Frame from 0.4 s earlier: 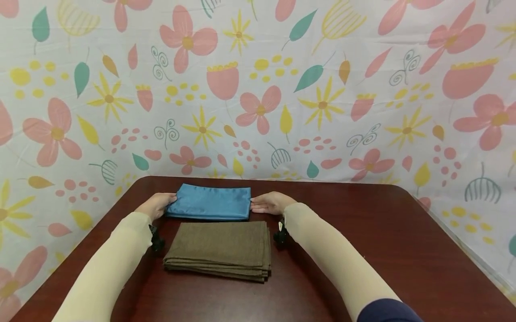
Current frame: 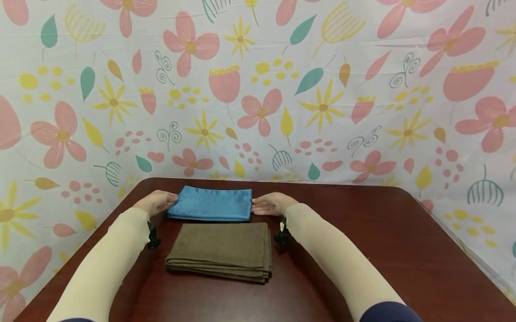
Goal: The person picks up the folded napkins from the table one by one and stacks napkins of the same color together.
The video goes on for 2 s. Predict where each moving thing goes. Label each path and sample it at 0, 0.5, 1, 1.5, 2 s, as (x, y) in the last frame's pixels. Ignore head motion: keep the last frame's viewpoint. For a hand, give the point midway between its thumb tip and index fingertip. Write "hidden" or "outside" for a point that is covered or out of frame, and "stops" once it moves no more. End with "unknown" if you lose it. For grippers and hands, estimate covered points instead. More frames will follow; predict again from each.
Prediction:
left hand: (185, 197) (179, 192) (188, 182) (203, 175) (220, 168)
right hand: (261, 202) (271, 198) (283, 186) (291, 179) (299, 174)

